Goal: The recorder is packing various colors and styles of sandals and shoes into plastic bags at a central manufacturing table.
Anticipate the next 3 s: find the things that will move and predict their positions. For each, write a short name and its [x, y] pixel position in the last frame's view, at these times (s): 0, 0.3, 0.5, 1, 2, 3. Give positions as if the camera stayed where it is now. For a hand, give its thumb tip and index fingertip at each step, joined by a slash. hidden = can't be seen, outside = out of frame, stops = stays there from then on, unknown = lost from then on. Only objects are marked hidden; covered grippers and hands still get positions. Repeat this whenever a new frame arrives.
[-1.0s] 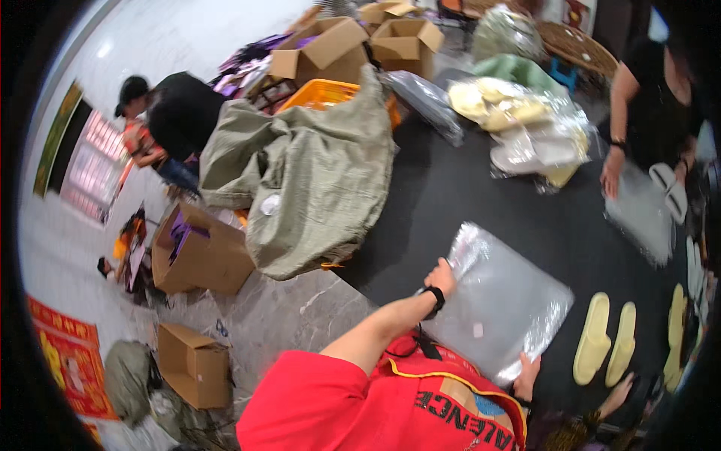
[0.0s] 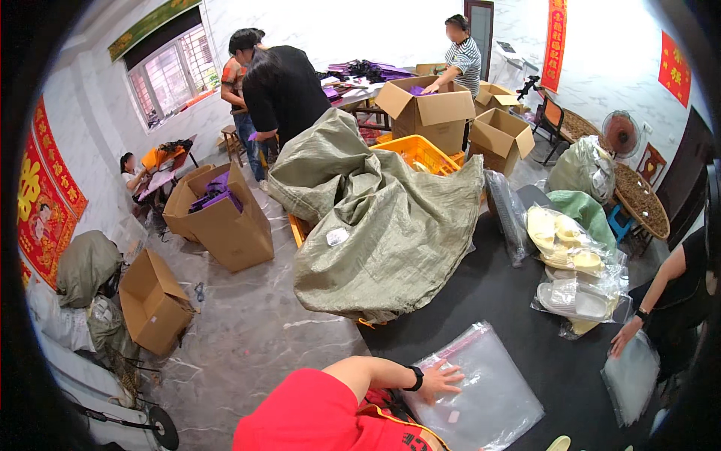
large gray-green woven sack: [377, 223] [377, 223] [377, 223] [376, 218] [393, 215] [389, 239]
left hand: [427, 404]/[460, 391] [454, 332]/[472, 319] [393, 278]/[408, 244] [372, 252]/[370, 236] [506, 219]/[504, 227] [344, 180]/[328, 156]
right hand: [488, 449]/[497, 446] [470, 436]/[497, 436] [442, 430]/[460, 425] [448, 430]/[462, 423] [454, 427]/[470, 415] [437, 358]/[450, 342]

